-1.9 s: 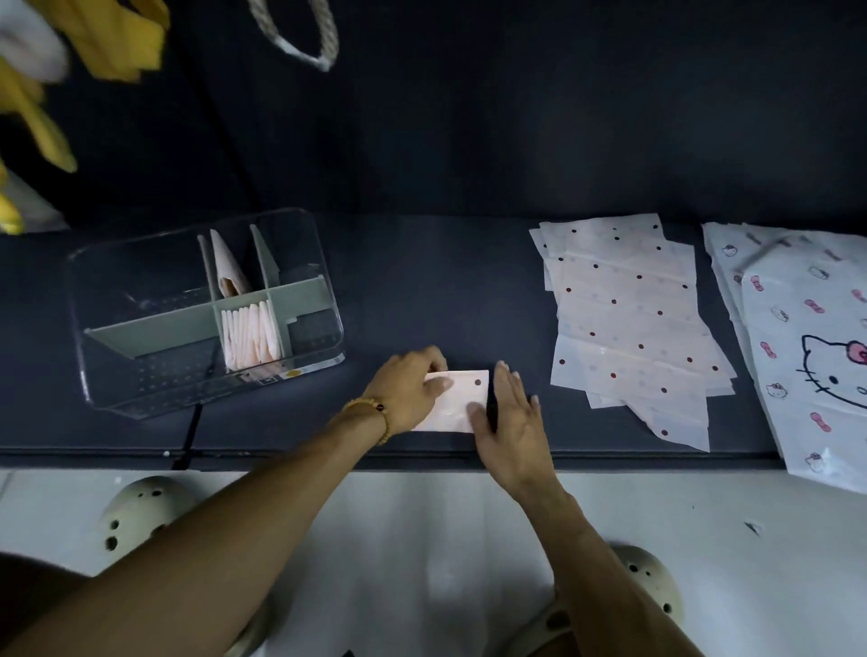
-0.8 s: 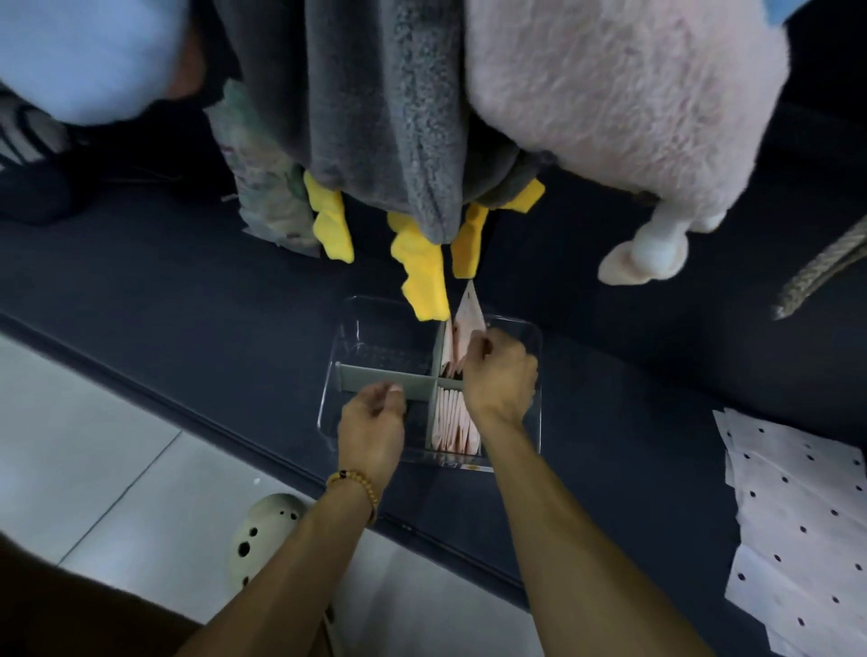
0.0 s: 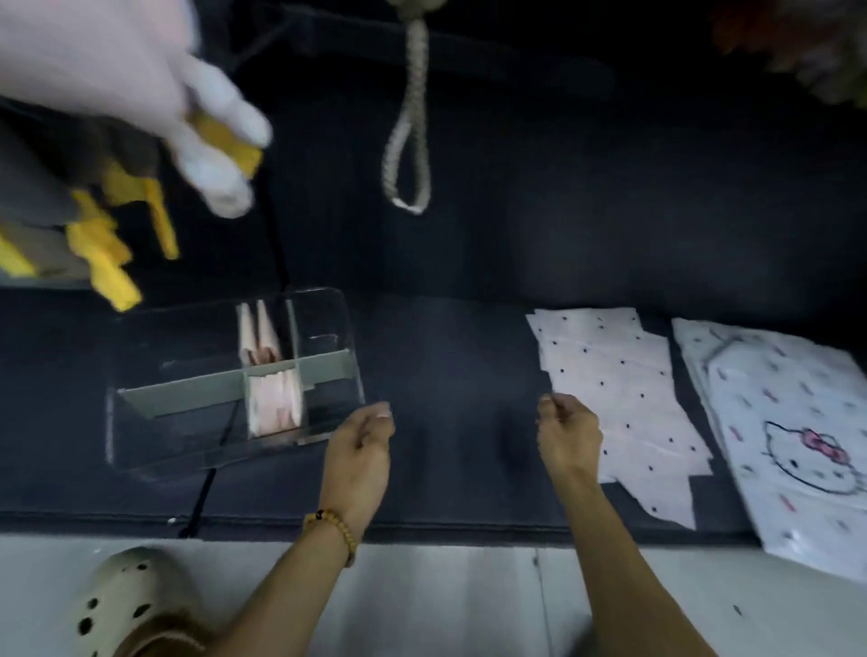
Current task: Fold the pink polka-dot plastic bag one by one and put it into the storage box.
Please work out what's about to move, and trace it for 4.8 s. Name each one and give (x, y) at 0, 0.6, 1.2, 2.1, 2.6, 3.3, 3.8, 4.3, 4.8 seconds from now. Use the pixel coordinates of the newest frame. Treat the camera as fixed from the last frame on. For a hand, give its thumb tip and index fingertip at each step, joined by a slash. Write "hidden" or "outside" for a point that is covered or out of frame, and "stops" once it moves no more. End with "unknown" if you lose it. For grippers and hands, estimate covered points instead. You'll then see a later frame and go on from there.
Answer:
pink polka-dot plastic bag: (610, 393) (592, 396) (565, 410) (439, 455) (433, 463) (435, 463) (439, 461) (437, 464) (437, 451)
left hand: (386, 414)/(395, 406) (589, 473)/(587, 424) (513, 449)/(524, 438) (409, 456)/(399, 459) (383, 464)/(371, 460) (392, 481)/(392, 457) (391, 507)/(401, 462) (397, 496)/(404, 458) (409, 507)/(408, 460)
right hand: (546, 398)/(538, 399) (640, 481)/(636, 471) (544, 504)/(548, 446) (521, 462)/(519, 472) (506, 474)/(509, 497) (500, 468)/(507, 482) (410, 490)/(414, 453) (515, 508)/(510, 482) (491, 486)/(489, 490)

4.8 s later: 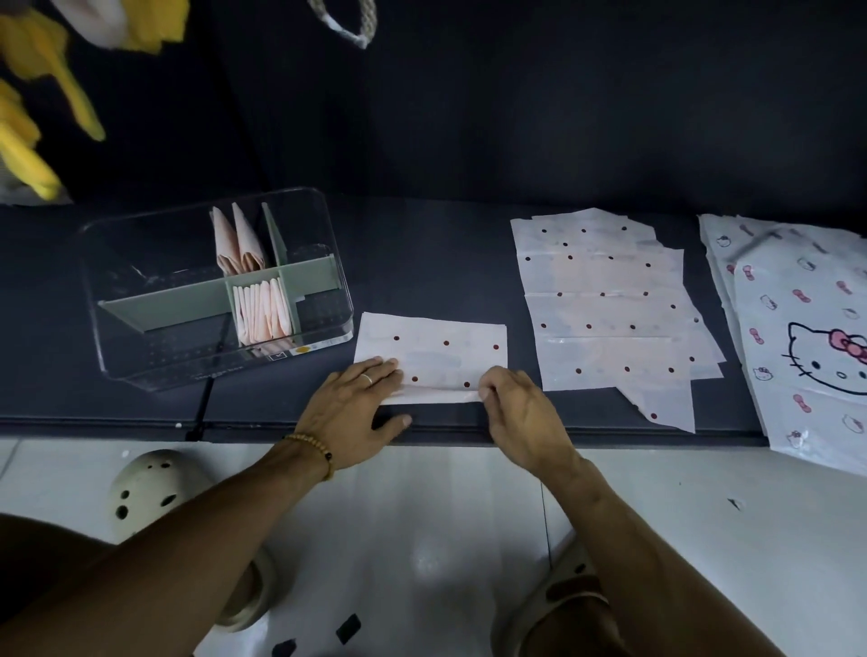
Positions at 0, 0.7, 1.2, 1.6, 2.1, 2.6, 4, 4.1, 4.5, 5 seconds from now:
pink polka-dot plastic bag: (433, 360) (437, 383) (429, 381) (438, 381) (437, 380) (426, 383) (432, 371) (433, 373) (434, 374) (420, 364)
left hand: (402, 411)/(401, 368) (380, 368)/(357, 385) (363, 364)/(343, 354) (384, 384)/(382, 341) (376, 389)/(378, 345) (378, 412)/(362, 379) (412, 360)/(395, 363) (410, 361)/(399, 344) (412, 388)/(405, 368) (439, 383)/(456, 347)
right hand: (484, 390)/(483, 394) (493, 370)/(500, 367) (483, 356)/(502, 373) (483, 357)/(501, 370) (402, 394)/(402, 352) (461, 408)/(456, 389) (464, 373)/(459, 393) (462, 370)/(460, 392) (458, 379)/(471, 360) (457, 387)/(469, 353)

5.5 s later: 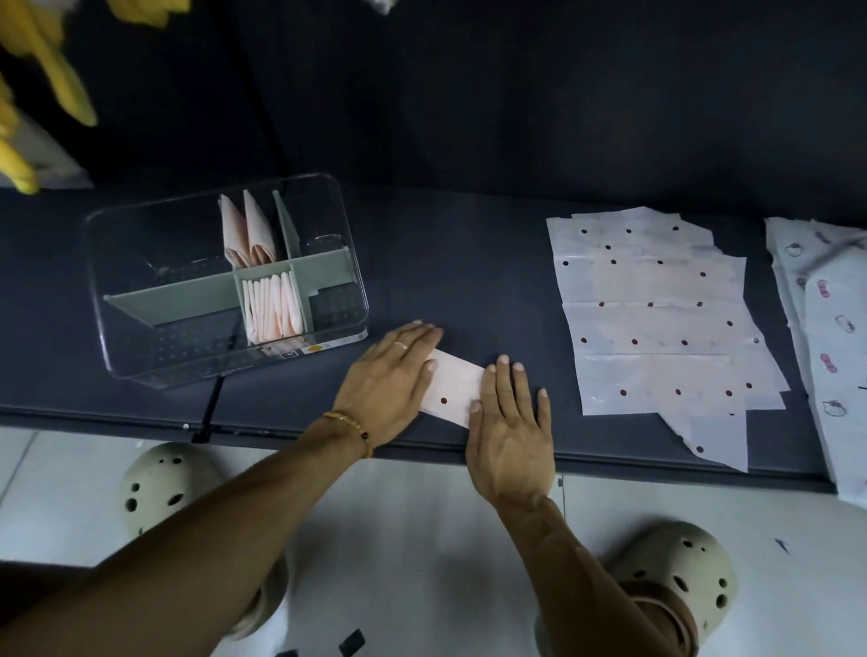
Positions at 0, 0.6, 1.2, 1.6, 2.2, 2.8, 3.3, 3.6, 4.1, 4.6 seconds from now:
pink polka-dot plastic bag: (451, 386) (434, 355) (335, 230) (310, 222) (274, 241) stops
pink polka-dot plastic bag: (648, 317) (648, 317) (648, 317) (648, 317) (648, 317) (648, 317) (620, 319) (570, 313) (485, 377) (482, 379)
left hand: (430, 358)/(434, 325) (418, 340)/(415, 342) (266, 227)/(227, 218) (220, 249)/(224, 254) (209, 255)/(213, 244) (523, 333)/(527, 320) (608, 376)/(616, 373) (558, 353)/(560, 354) (440, 385)/(437, 398) (419, 379)/(412, 383)
right hand: (478, 403)/(492, 369) (447, 359)/(462, 336) (342, 230)/(335, 233) (318, 218)/(316, 230) (274, 222)/(281, 223) (691, 365)/(719, 357) (685, 390)/(675, 383) (576, 418)/(590, 353) (553, 427)/(560, 433) (546, 392)/(552, 410)

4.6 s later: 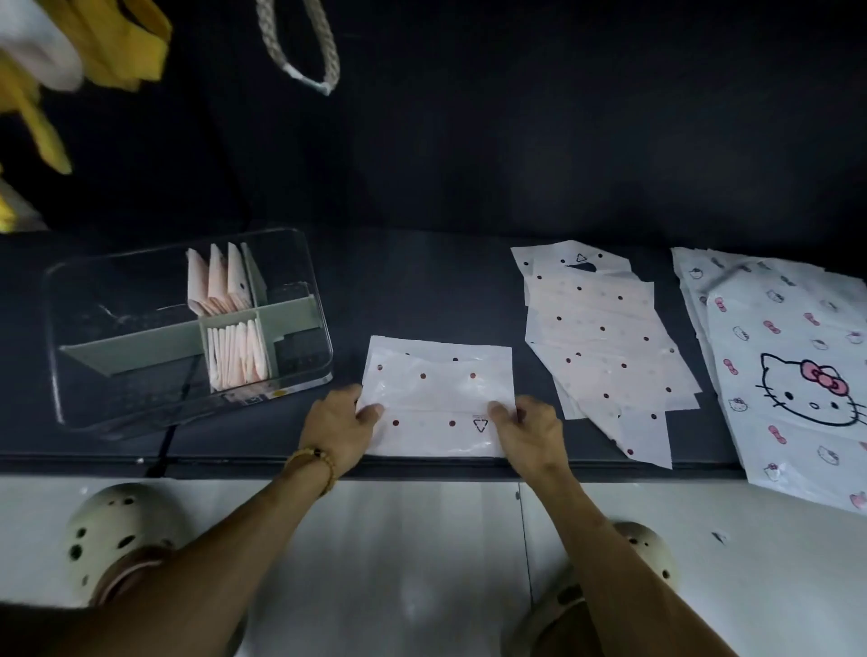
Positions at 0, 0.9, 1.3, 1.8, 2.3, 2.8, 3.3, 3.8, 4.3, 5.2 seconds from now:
pink polka-dot plastic bag: (438, 398) (440, 395) (441, 393) (441, 394) (441, 379) (443, 408) (445, 406) (446, 406) (444, 407) (435, 387)
left hand: (377, 399)/(371, 404) (412, 423)/(418, 380) (421, 432)/(415, 385) (417, 430)/(415, 384) (413, 420)/(419, 379) (376, 395)/(366, 412) (379, 386)/(359, 385) (409, 418)/(414, 381) (403, 426)/(407, 390) (409, 439)/(422, 424)
right hand: (494, 404)/(501, 421) (504, 393)/(509, 413) (416, 418)/(421, 377) (486, 441)/(487, 410) (471, 417)/(483, 408) (505, 396)/(522, 415) (497, 378)/(510, 396) (486, 394)/(498, 368) (487, 413)/(487, 376) (443, 453)/(434, 439)

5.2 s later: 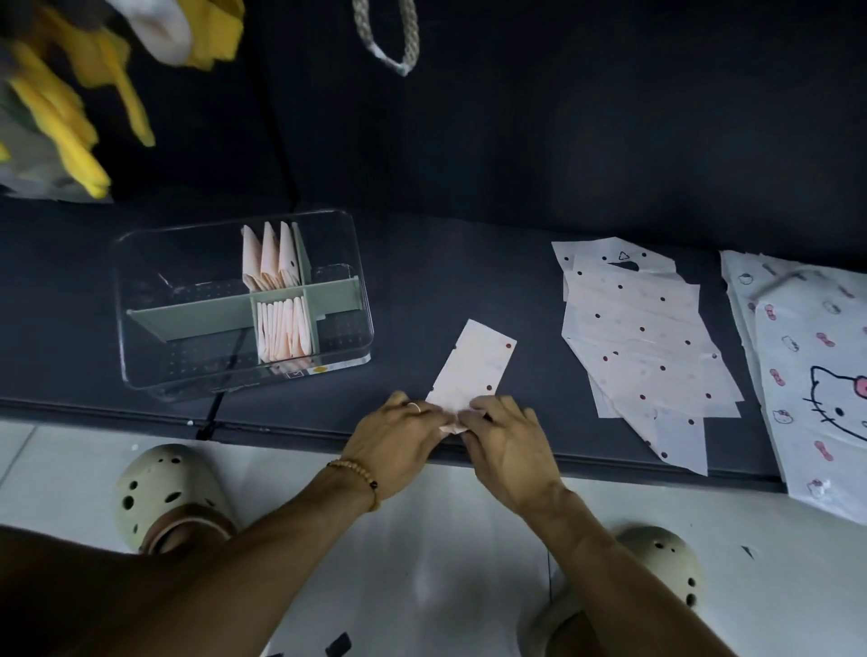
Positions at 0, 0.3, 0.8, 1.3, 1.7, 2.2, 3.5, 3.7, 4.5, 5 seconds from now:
pink polka-dot plastic bag: (270, 255) (270, 255) (270, 255) (270, 255) (270, 255) (270, 255) (270, 255) (258, 247) stops
pink polka-dot plastic bag: (287, 253) (287, 253) (287, 253) (287, 253) (287, 253) (287, 253) (287, 253) (273, 247) (263, 246) (266, 253)
pink polka-dot plastic bag: (469, 375) (466, 380) (457, 384) (473, 382) (456, 373) (467, 387) (366, 265) (346, 245) (274, 247) (282, 254)
left hand: (443, 422)/(455, 410) (441, 397)/(430, 418) (441, 383)/(429, 387) (455, 383)/(454, 369) (483, 395)/(506, 359) (435, 377)/(448, 348) (286, 264)/(246, 240) (258, 262)/(231, 239) (245, 270)/(238, 259) (287, 266)/(292, 253)
right hand: (475, 440)/(466, 425) (485, 396)/(496, 415) (477, 380)/(485, 398) (499, 386)/(511, 376) (492, 408)/(507, 371) (497, 409)/(507, 378) (381, 271)/(377, 272) (356, 253)/(353, 254) (259, 250)/(266, 248) (432, 237)/(425, 237)

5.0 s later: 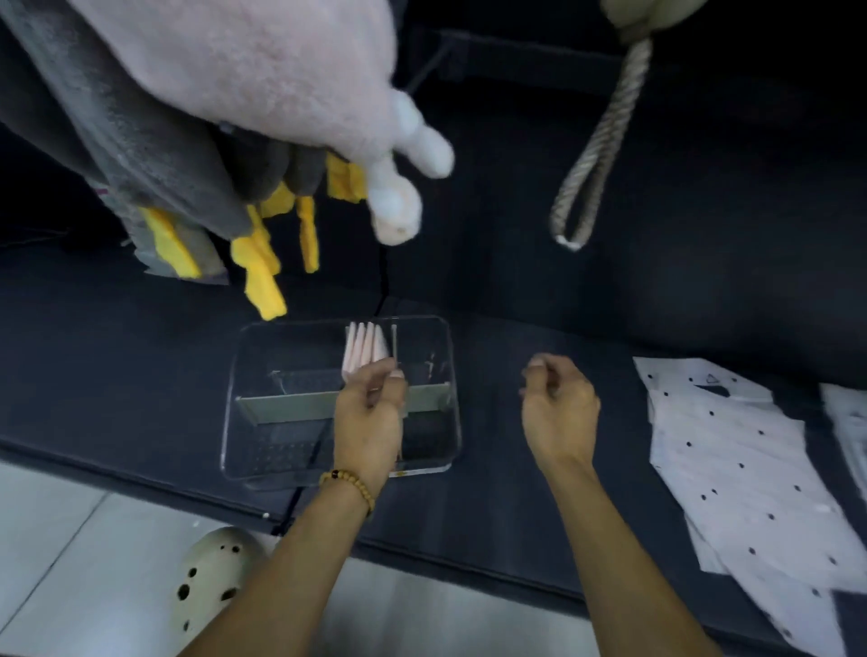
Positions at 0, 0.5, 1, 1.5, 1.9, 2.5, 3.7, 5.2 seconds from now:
pink polka-dot plastic bag: (752, 501) (752, 501) (735, 481) (595, 447) (559, 495) (544, 510) (548, 512) (552, 531)
left hand: (397, 374)/(403, 362) (678, 476)/(667, 458) (712, 525)/(702, 491) (581, 470)/(577, 489) (518, 499)/(529, 501) (475, 488)/(463, 514) (520, 543)/(529, 489) (497, 488)/(472, 480)
right hand: (539, 359)/(527, 356) (809, 531)/(829, 523) (776, 534)/(765, 535) (624, 558)/(647, 503) (670, 519)/(681, 543) (614, 525)/(622, 545) (590, 572)/(583, 518) (619, 526)/(633, 551)

